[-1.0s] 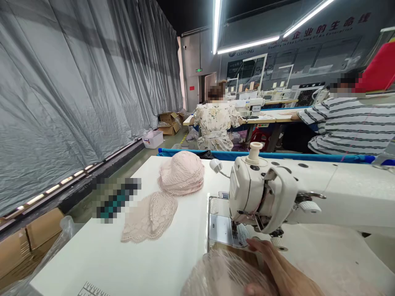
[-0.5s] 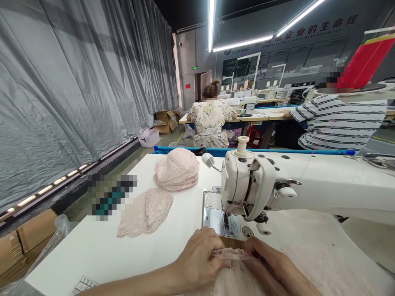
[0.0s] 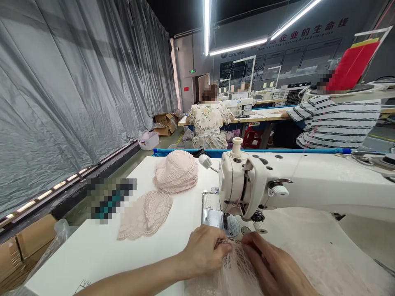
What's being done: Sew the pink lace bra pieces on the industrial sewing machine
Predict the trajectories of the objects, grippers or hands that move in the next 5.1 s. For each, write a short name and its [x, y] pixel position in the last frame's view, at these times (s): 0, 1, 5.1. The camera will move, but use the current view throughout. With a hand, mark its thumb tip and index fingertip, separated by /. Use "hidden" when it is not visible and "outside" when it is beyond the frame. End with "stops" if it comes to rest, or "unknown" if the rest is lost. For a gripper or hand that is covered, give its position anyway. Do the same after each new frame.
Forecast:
pink lace bra piece: [232, 272] [225, 254] [221, 227]
left hand: [226, 245]/[225, 255] [218, 230]/[220, 233] [234, 261]/[227, 250]
right hand: [248, 244]/[243, 251] [235, 253]/[230, 233] unknown

